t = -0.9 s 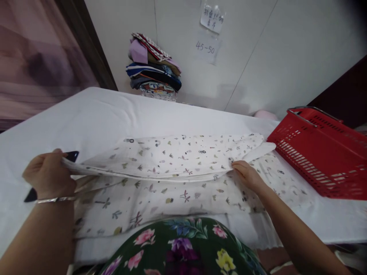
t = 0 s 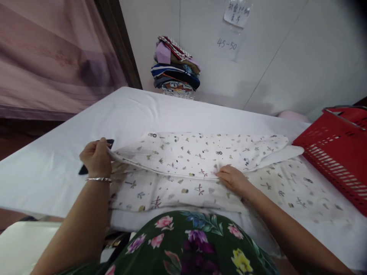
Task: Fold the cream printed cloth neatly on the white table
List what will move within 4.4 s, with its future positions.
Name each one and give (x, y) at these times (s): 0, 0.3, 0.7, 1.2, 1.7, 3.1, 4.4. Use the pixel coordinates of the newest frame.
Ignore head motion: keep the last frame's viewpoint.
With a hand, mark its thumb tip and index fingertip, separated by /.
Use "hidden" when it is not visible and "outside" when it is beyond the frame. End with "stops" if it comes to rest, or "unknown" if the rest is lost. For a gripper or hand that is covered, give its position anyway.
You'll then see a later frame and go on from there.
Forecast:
cream printed cloth: (206, 172) (207, 172) (216, 173) (216, 168) (207, 170) (175, 164) (170, 162)
right hand: (220, 176)/(216, 177) (218, 182)/(214, 179) (204, 182)/(200, 178) (188, 181)/(187, 179) (160, 180)/(160, 180) (109, 171)/(95, 166) (112, 168)/(101, 165)

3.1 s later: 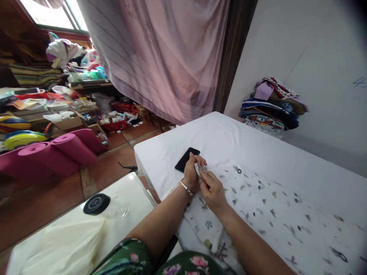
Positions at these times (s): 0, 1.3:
cream printed cloth: (281, 227) (270, 217)
left hand: (190, 154)/(199, 166) (198, 169)/(199, 166)

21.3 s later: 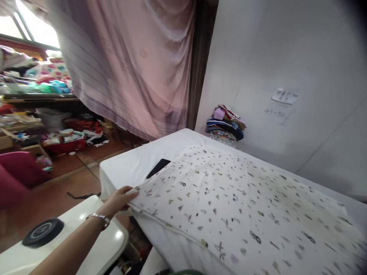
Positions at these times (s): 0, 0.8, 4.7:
cream printed cloth: hidden (254, 197) (235, 194)

